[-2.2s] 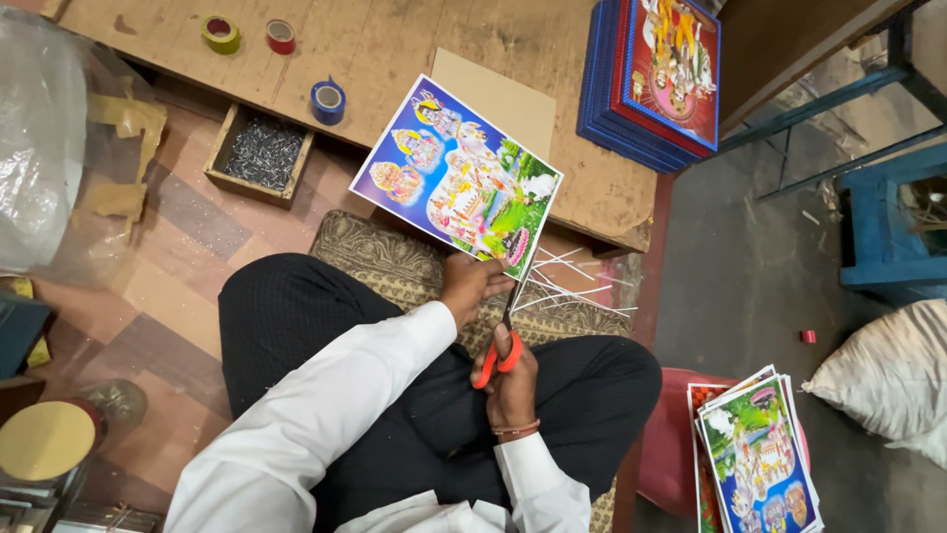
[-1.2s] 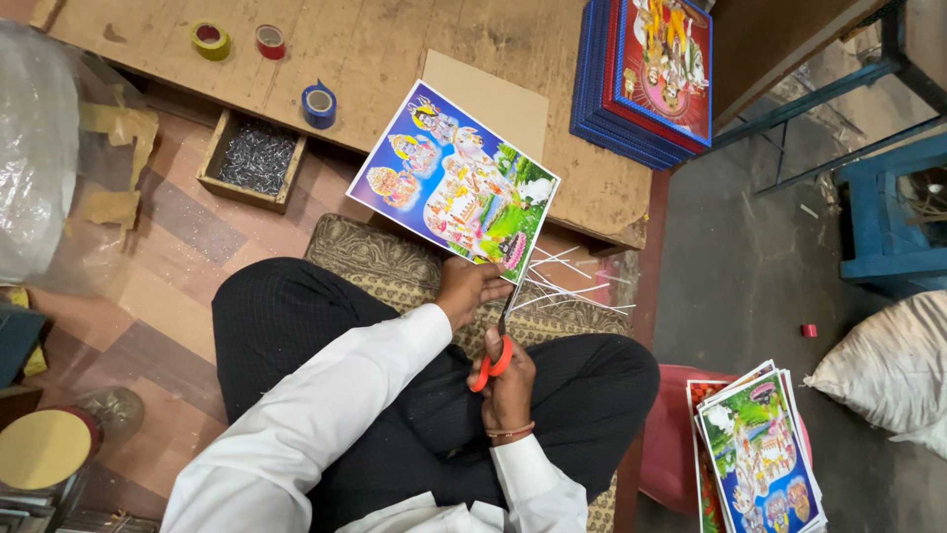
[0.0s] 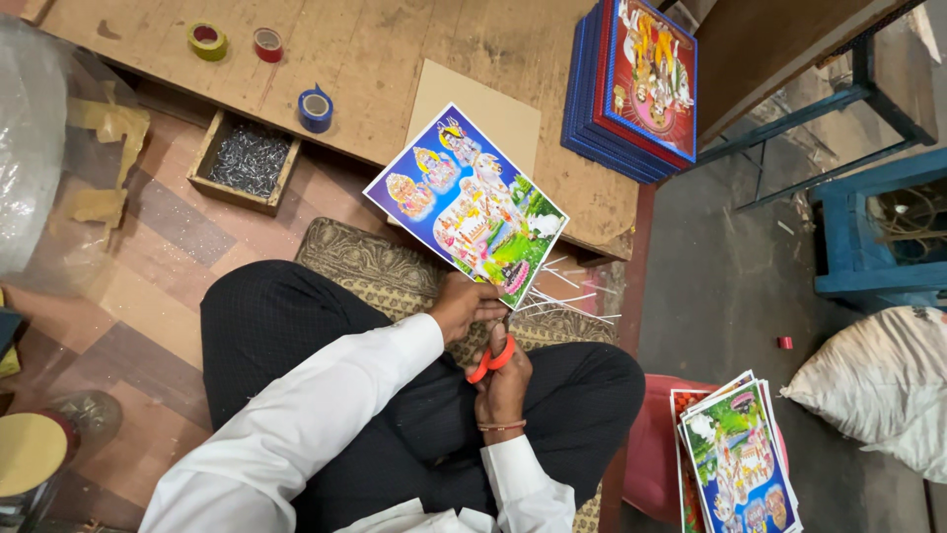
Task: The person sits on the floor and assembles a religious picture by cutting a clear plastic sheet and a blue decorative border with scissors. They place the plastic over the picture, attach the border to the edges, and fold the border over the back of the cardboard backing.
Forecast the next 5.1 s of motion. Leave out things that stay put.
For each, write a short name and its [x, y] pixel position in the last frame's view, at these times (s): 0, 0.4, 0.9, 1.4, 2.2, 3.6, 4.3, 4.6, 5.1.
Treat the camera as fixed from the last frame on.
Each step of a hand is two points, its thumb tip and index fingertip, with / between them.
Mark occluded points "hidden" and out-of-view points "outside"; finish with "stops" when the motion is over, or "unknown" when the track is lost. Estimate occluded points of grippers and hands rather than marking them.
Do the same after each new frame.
colorful deity picture with cow: [466, 203] [467, 204] [465, 205] [462, 203] [462, 201] [446, 181] [463, 162] [448, 144] [458, 147]
orange-handled scissors: [499, 341] [505, 332] [504, 329] [508, 317] [515, 304] [525, 292] [507, 270] [515, 264] hidden
left hand: [503, 285]/[505, 280] [500, 288]/[505, 279] [497, 290]/[501, 278] [495, 291]/[499, 283] [496, 290]/[500, 278] [459, 271]/[457, 259] [375, 191]/[369, 181] [370, 192]/[370, 187] [388, 210]/[399, 180]
right hand: [504, 328]/[488, 342] [520, 313]/[496, 316] [516, 314]/[494, 318] [518, 300]/[503, 315] [522, 286]/[510, 298] [525, 280]/[514, 292] [494, 246]/[504, 260] [497, 270]/[531, 235] [491, 246]/[504, 226]

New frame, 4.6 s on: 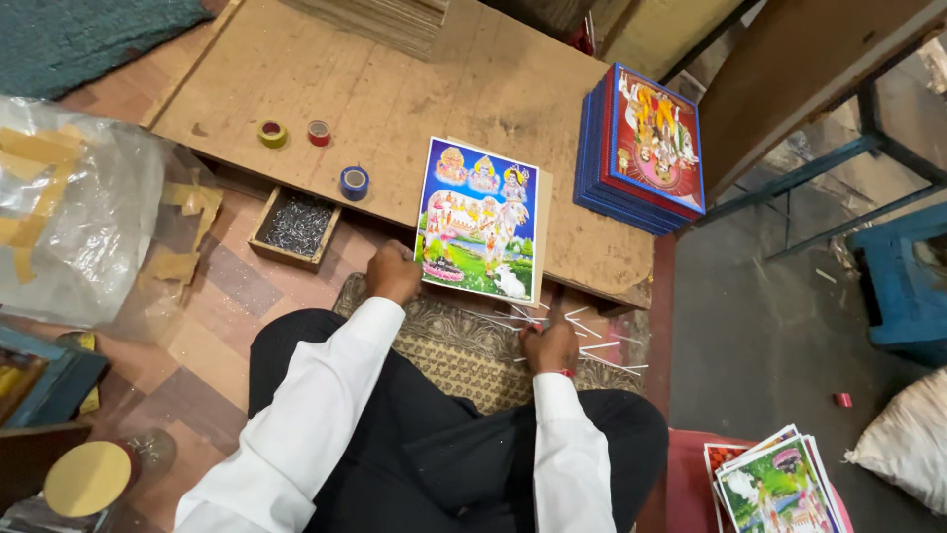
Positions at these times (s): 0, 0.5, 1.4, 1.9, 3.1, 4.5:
left hand: [411, 263]/[411, 259] [426, 278]/[436, 253] [429, 276]/[432, 249] [426, 276]/[425, 248] [421, 242]/[418, 239] [416, 237]/[406, 239]
right hand: [525, 330]/[556, 297] [519, 308]/[531, 289] [512, 301]/[537, 283] [526, 293]/[527, 293] [524, 290]/[527, 290] [548, 281]/[558, 277]

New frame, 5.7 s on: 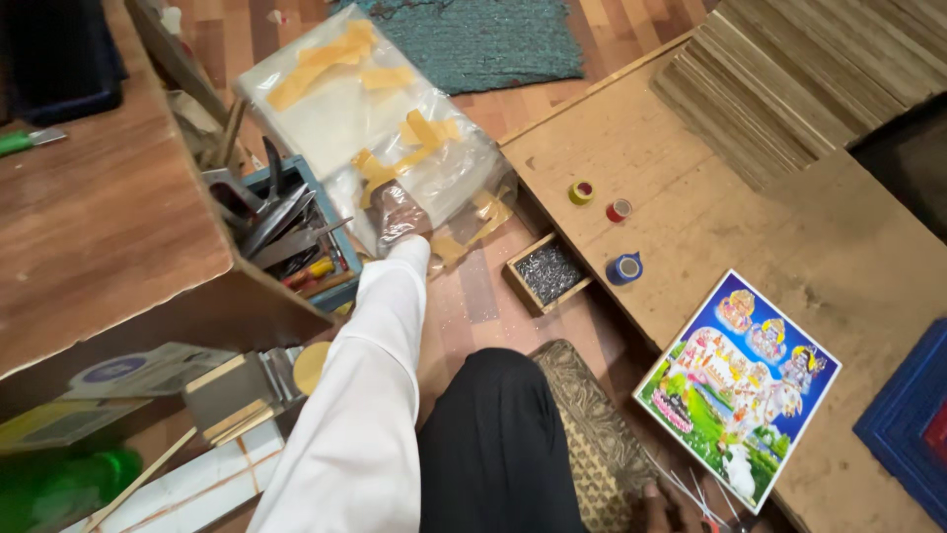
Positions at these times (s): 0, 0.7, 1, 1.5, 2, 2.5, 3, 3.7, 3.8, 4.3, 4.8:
orange-handled scissors: hidden hidden [711, 530] [711, 530] [711, 530] [711, 530] [711, 530] [711, 530] [711, 530] [699, 520] [730, 521]
clear plastic sheet: hidden [404, 156] [410, 160] [451, 230] [757, 405] outside outside [625, 458] [622, 438] [718, 356] [788, 358]
left hand: [419, 210]/[401, 198] [387, 169]/[378, 165] [404, 182]/[399, 180] [469, 293]/[484, 287] [668, 383]/[699, 371] outside outside [621, 512]/[633, 498] [623, 489]/[636, 470] [667, 461]/[691, 443] [675, 476]/[702, 457]
right hand: [650, 481]/[666, 472] [634, 475]/[650, 459] [635, 484]/[650, 473] [626, 482]/[642, 466] outside/[721, 502] outside outside outside/[735, 520] outside/[743, 526] [697, 523]/outside [776, 532]/[753, 532]

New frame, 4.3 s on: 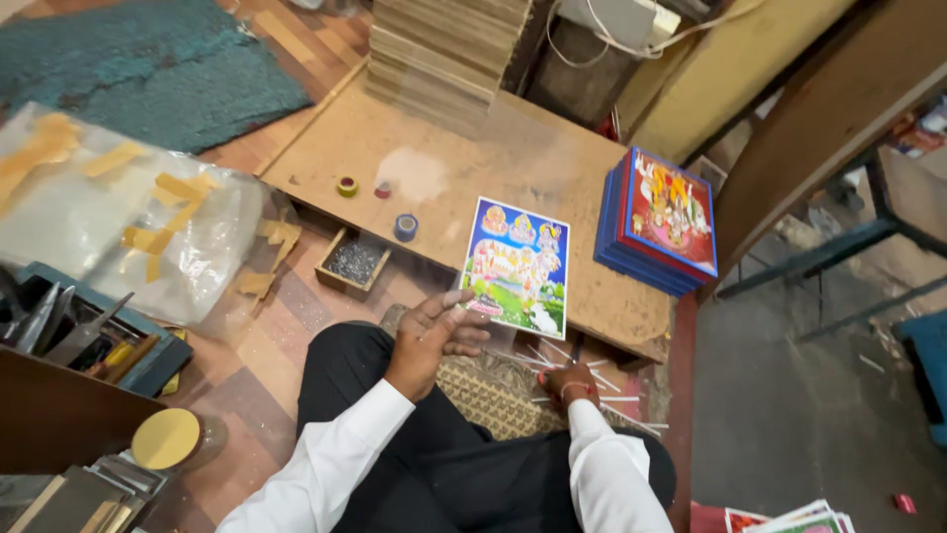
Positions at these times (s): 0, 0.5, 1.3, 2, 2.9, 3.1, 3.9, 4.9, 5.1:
orange-handled scissors: [553, 376] [568, 362] [514, 453] [513, 455] [509, 455] [511, 454] [504, 455] [513, 445] [511, 448]
clear plastic sheet: [451, 230] [467, 201] [482, 261] [484, 277] [485, 279] [489, 278] [483, 285] [493, 294] [494, 295]
left hand: [457, 309]/[470, 294] [452, 306]/[467, 290] [479, 341]/[492, 315] [480, 355]/[497, 333] [481, 354]/[497, 332] [485, 352]/[500, 331] [481, 348]/[497, 330] [488, 369]/[499, 352] [488, 370]/[499, 354]
right hand: [542, 371]/[552, 384] [581, 342]/[571, 351] [511, 501]/[498, 451] [504, 490]/[502, 448] [497, 486]/[503, 447] [497, 487]/[504, 448] [495, 481]/[501, 448] [509, 463]/[502, 441] [504, 466]/[503, 441]

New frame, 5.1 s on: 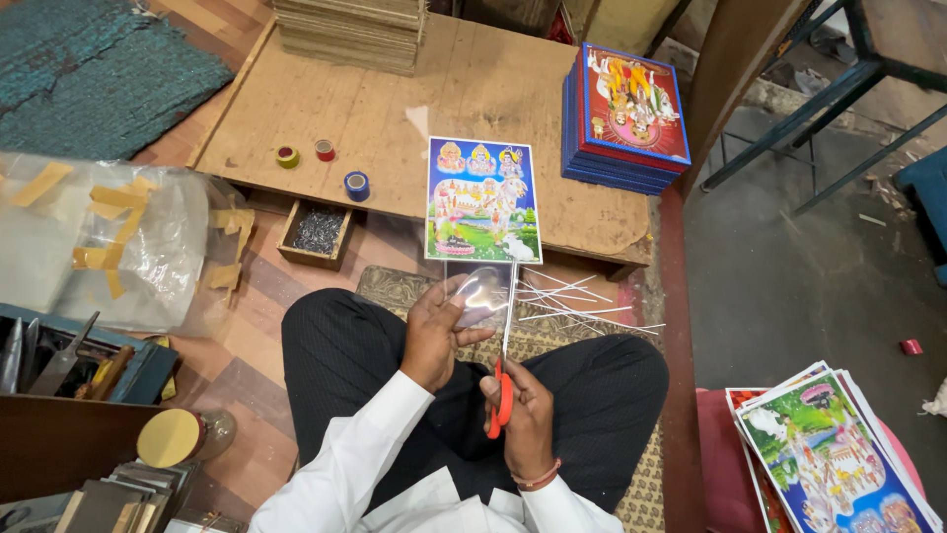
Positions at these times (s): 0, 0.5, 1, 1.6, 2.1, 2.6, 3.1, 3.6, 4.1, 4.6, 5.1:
orange-handled scissors: [503, 366] [507, 359] [576, 331] [579, 322] [577, 323] [584, 308] [584, 307] [587, 301] [594, 293] [601, 287] [606, 280]
clear plastic sheet: [448, 222] [457, 219] [541, 190] [547, 191] [549, 192] [548, 188] [550, 189] [548, 192] [545, 200] [547, 211] [549, 215]
left hand: [458, 296]/[468, 279] [465, 295]/[476, 279] [537, 265]/[552, 245] [536, 267]/[550, 248] [535, 268]/[550, 250] [534, 273]/[549, 257] [530, 275]/[546, 259] [528, 277]/[546, 260] [526, 285]/[545, 266] [523, 295]/[542, 278] [519, 300]/[540, 282]
right hand: [487, 380]/[486, 359] [493, 375]/[491, 354] [554, 353]/[561, 321] [561, 339]/[563, 311] [556, 339]/[564, 307] [563, 324]/[567, 295] [565, 321]/[566, 296] [565, 314]/[575, 286] [575, 305]/[581, 278] [582, 299]/[586, 274] [590, 293]/[594, 269]

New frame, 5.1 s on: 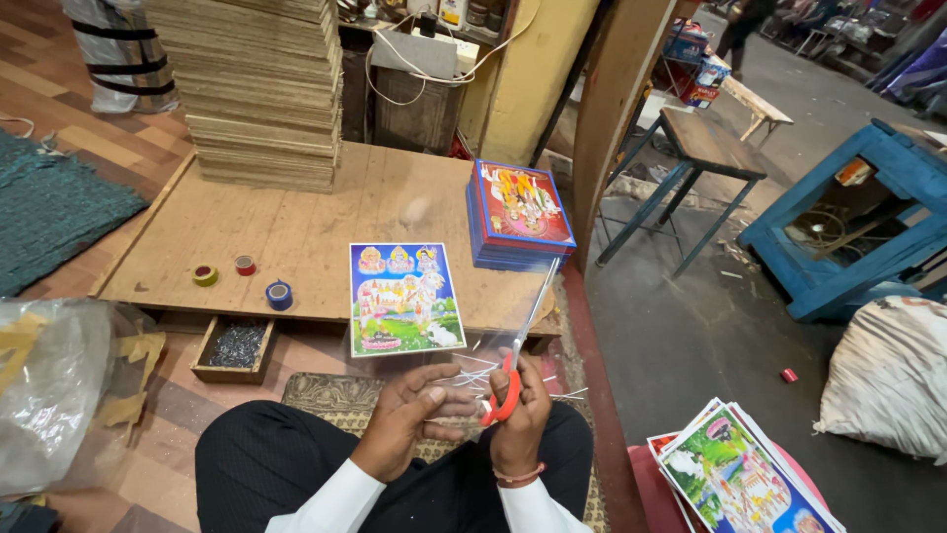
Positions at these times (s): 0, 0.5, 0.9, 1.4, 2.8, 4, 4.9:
orange-handled scissors: [512, 358] [511, 361] [514, 364] [516, 364] [398, 438] stops
clear plastic sheet: [456, 308] [455, 310] [453, 316] [451, 326] [401, 306] [404, 295] [402, 296]
left hand: [439, 389]/[456, 369] [434, 394]/[451, 376] [430, 406]/[447, 388] [424, 418]/[443, 398] [417, 358]/[423, 342] [373, 348]/[362, 325] [366, 364]/[367, 339]
right hand: [500, 372]/[502, 350] [498, 370]/[502, 350] [499, 373]/[505, 353] [504, 370]/[501, 354] [456, 352]/[449, 345] [464, 339]/[474, 320] [454, 360]/[466, 336]

